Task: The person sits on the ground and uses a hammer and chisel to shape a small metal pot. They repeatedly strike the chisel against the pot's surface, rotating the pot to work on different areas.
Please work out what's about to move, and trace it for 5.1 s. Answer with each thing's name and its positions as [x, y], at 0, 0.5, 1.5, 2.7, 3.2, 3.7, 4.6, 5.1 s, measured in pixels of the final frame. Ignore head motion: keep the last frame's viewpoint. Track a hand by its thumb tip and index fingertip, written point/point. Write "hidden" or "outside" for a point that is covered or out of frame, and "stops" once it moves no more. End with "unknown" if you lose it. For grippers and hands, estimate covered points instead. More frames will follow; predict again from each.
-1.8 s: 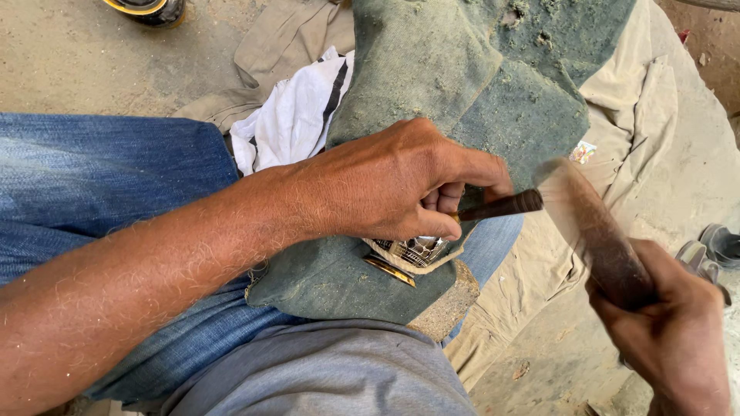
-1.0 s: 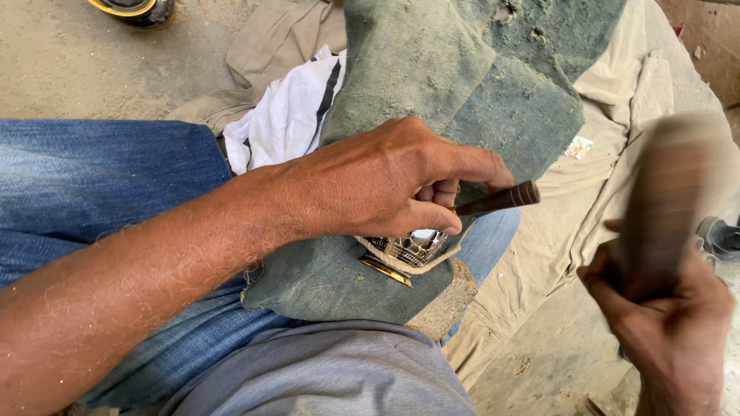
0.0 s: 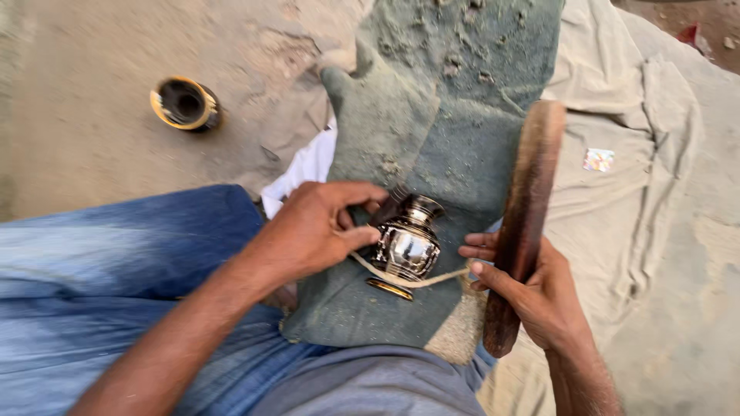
dark wooden mallet stick: [524, 225] [503, 232] [602, 232] [550, 256] [557, 247] [556, 260] [581, 259] [597, 245]
small chisel with dark ringed handle: [387, 210] [400, 198] [457, 203] [466, 219] [468, 223] [474, 223] [480, 231] [470, 230]
small engraved shiny metal pot: [407, 246] [403, 249] [414, 270] stops
left hand: [379, 240]/[389, 198] [388, 235]/[401, 197] [444, 237]/[458, 194] [447, 247]/[476, 199] [451, 249]/[478, 206] [456, 250]/[485, 207] [463, 259]/[498, 212] [450, 257]/[478, 214]
right hand: [482, 274]/[491, 246] [466, 295]/[470, 252] [547, 297]/[576, 249] [550, 311]/[558, 249] [542, 306]/[571, 247] [557, 318]/[571, 267] [553, 316]/[587, 276] [531, 306]/[552, 273]

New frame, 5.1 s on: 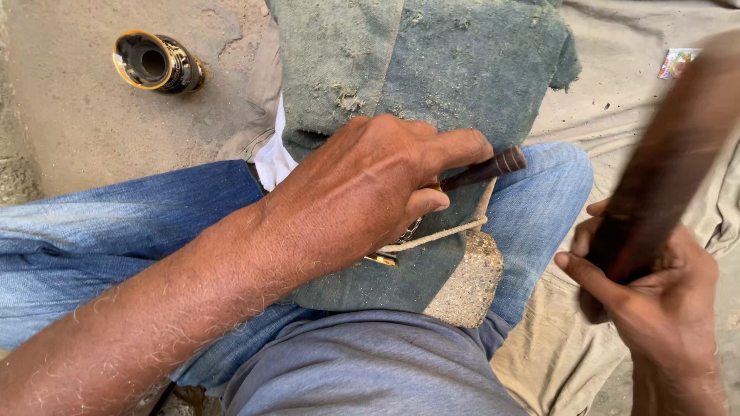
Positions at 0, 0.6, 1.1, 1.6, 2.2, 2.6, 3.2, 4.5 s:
dark wooden mallet stick: [665, 179] [679, 187] [681, 231] [694, 254] [665, 209] [703, 170] [728, 221] [717, 198]
left hand: [451, 208]/[483, 153] [448, 215]/[484, 164] [444, 202]/[482, 161] [450, 207]/[488, 150] [451, 204]/[484, 156] [445, 201]/[480, 158] [454, 203]/[488, 149] [454, 192]/[489, 145]
right hand: [570, 258]/[600, 218] [603, 247]/[637, 206] [595, 253]/[640, 212] [619, 247]/[682, 206] [600, 258]/[614, 237] [610, 247]/[645, 208] [644, 244]/[697, 194] [632, 244]/[685, 194]

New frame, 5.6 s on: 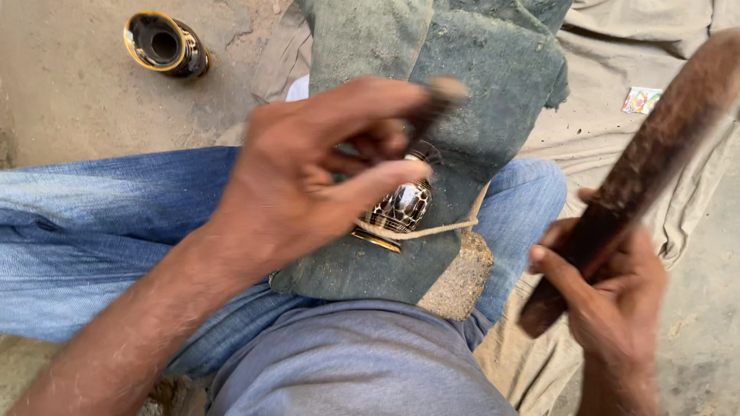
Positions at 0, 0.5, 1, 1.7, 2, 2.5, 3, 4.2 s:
dark wooden mallet stick: [634, 185] [496, 186] [494, 187] [650, 256] [653, 235] [670, 227] [663, 195] [596, 159]
small chisel with dark ringed handle: [422, 121] [359, 192] [364, 202] [482, 146] [493, 161] [492, 161] [497, 166] [470, 151]
left hand: [416, 180]/[427, 113] [350, 230]/[351, 181] [362, 235]/[364, 188] [456, 186]/[484, 141] [460, 192]/[495, 152] [459, 196]/[496, 151] [459, 196]/[492, 156] [445, 190]/[474, 142]
right hand: [540, 245]/[586, 188] [444, 247]/[462, 188] [441, 247]/[463, 190] [541, 289]/[577, 225] [554, 278]/[587, 246] [589, 251]/[631, 216] [578, 248]/[604, 211] [617, 237]/[615, 191]

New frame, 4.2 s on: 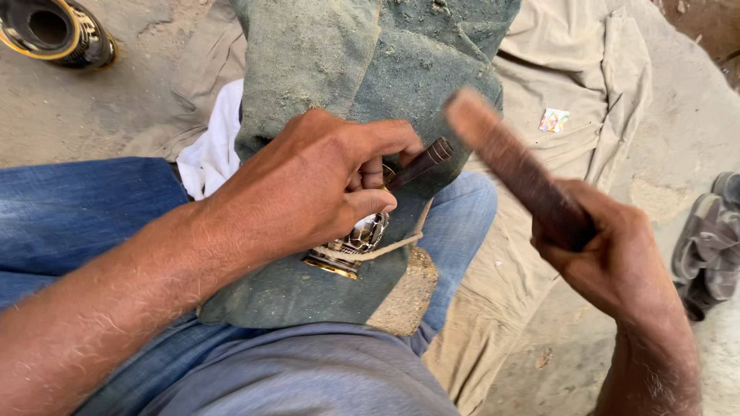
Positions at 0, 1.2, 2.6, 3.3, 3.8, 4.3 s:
dark wooden mallet stick: [523, 173] [519, 136] [610, 142] [569, 91] [496, 137] [609, 133]
small chisel with dark ringed handle: [415, 168] [398, 165] [397, 167] [381, 167] [368, 184] [373, 162]
left hand: [392, 206]/[419, 158] [388, 206]/[397, 154] [386, 208]/[400, 149] [379, 212]/[377, 160] [372, 217]/[361, 169] [376, 210]/[373, 155]
right hand: [540, 244]/[538, 203] [548, 205]/[550, 160] [548, 180]/[571, 143] [553, 170]/[555, 143] [545, 172]/[548, 149] [561, 193]/[550, 165]

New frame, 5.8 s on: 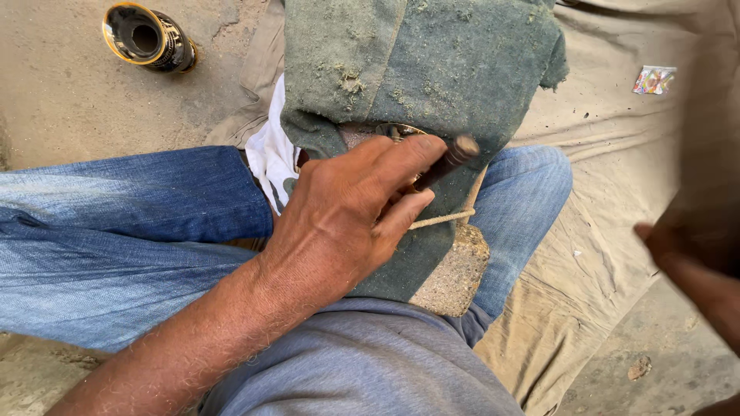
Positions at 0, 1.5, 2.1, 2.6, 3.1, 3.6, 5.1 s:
dark wooden mallet stick: [708, 139] [617, 54] [655, 59] [602, 139] [697, 141] [640, 169] [582, 247]
small chisel with dark ringed handle: [439, 169] [405, 114] [438, 124] [456, 127] [463, 145] [474, 158] [487, 203]
left hand: [431, 200]/[438, 144] [420, 156]/[400, 126] [434, 168]/[434, 119] [441, 171]/[449, 127] [441, 184]/[461, 134] [446, 192]/[463, 150] [463, 201]/[500, 179]
right hand: [630, 229]/[657, 197] [650, 136]/[667, 82] [624, 156]/[632, 116] [628, 216]/[628, 149] [626, 236]/[630, 187] [599, 241]/[646, 190] [538, 294]/[578, 257]

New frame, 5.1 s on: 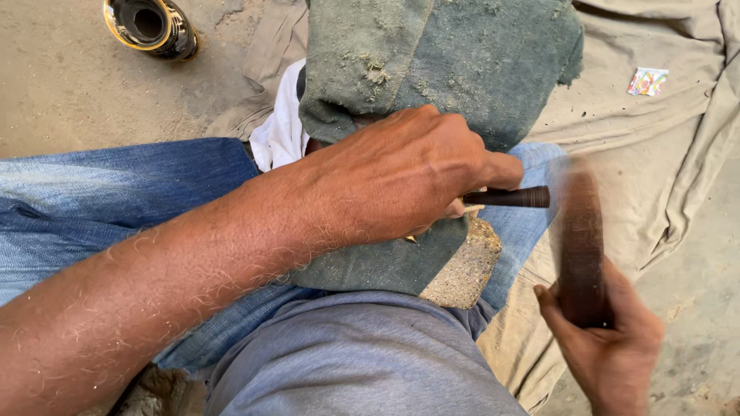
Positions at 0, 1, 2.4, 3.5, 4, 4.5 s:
dark wooden mallet stick: [580, 243] [655, 297] [639, 228] [687, 191] [605, 204] [608, 174]
small chisel with dark ringed handle: [499, 198] [498, 204] [485, 152] [485, 161] [493, 164] [493, 157]
left hand: [476, 196]/[513, 174] [462, 225]/[516, 183] [455, 182]/[490, 140] [457, 186]/[499, 141] [461, 187]/[509, 148] [468, 189]/[529, 128]
right hand: [538, 288]/[577, 252] [538, 317]/[567, 298] [537, 285]/[570, 252] [600, 259]/[619, 238] [593, 265]/[626, 200] [555, 249]/[606, 194]

